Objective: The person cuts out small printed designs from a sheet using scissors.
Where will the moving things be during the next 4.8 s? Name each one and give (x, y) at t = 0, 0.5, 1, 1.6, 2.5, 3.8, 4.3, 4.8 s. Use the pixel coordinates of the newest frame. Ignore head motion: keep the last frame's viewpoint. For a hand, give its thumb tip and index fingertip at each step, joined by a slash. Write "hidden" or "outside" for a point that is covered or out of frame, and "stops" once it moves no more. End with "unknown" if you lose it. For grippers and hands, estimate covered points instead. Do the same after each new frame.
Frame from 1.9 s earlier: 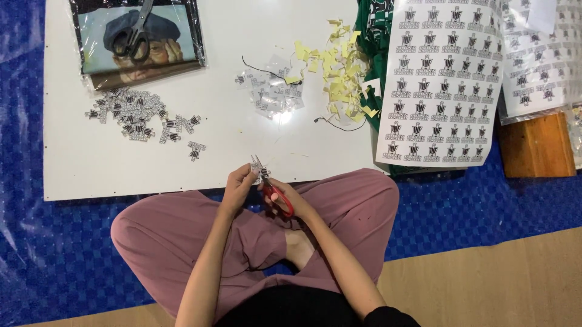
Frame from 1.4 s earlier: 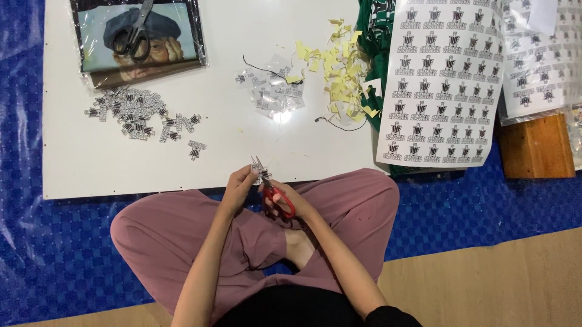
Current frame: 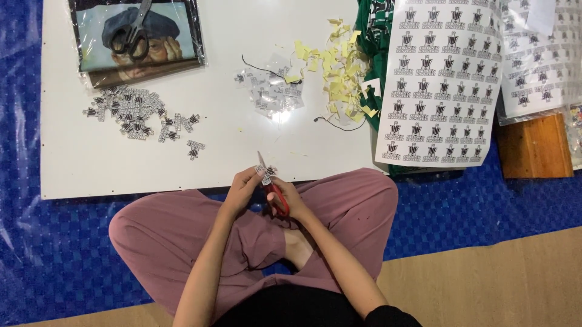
red-handled scissors: (273, 186) (299, 170) (296, 169) (293, 171) (274, 183) stops
small black-and-white printed logo cutout: (266, 174) (267, 171) (271, 173) (259, 169) (255, 168) (253, 167) stops
left hand: (261, 173)/(265, 182) (264, 171)/(259, 182) (269, 174)/(262, 182) (262, 170)/(263, 168) (261, 169)/(259, 181) (262, 169)/(258, 175) stops
right hand: (266, 198)/(265, 191) (278, 173)/(286, 162) (277, 175)/(285, 165) (281, 172)/(281, 161) (269, 189)/(263, 183) (270, 192)/(262, 186) (275, 193)/(262, 185) (276, 196)/(262, 187)

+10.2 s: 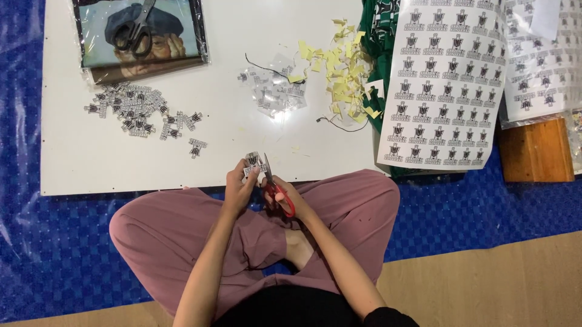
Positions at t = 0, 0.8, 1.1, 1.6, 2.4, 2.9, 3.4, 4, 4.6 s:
left hand: (260, 168)/(259, 173) (266, 169)/(262, 185) stops

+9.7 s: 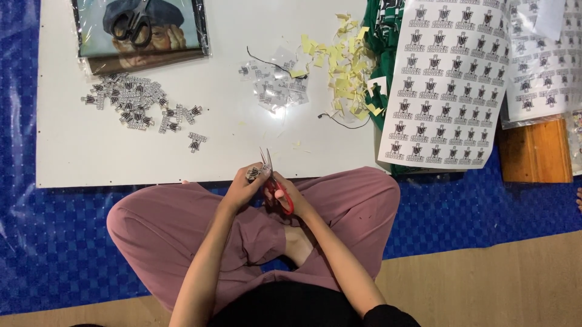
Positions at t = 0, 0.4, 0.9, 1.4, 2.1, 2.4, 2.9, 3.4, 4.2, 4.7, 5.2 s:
red-handled scissors: (274, 182) (277, 177) (297, 168) (286, 174) (275, 179) stops
small black-and-white printed logo cutout: (256, 173) (252, 166) (264, 173) (259, 156) (260, 157) (261, 159) stops
left hand: (272, 175)/(263, 184) (266, 167)/(261, 180) (276, 178)/(267, 180) (261, 158)/(260, 172) (264, 158)/(264, 171) (266, 160)/(265, 172) (267, 161)/(265, 170) (268, 162)/(265, 172) (269, 164)/(265, 169) (268, 164)/(266, 170) (267, 164)/(265, 174)
right hand: (279, 198)/(262, 185) (277, 189)/(265, 176) (277, 173)/(288, 163) (271, 177)/(272, 167) (271, 187)/(261, 172) (273, 187)/(263, 171) (276, 188)/(261, 175) (277, 189)/(262, 180) stops

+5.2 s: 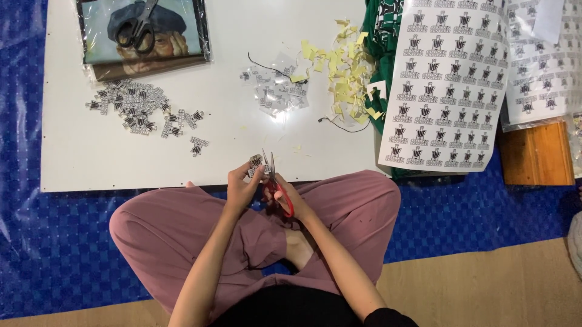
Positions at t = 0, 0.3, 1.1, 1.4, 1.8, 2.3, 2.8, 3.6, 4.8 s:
right hand: (276, 197)/(262, 187) (275, 197)/(261, 185) (278, 197)/(260, 183) (278, 197)/(260, 180) (279, 197)/(260, 177) (278, 198)/(259, 177) (274, 199)/(258, 181) (273, 197)/(258, 181) (274, 196)/(259, 174)

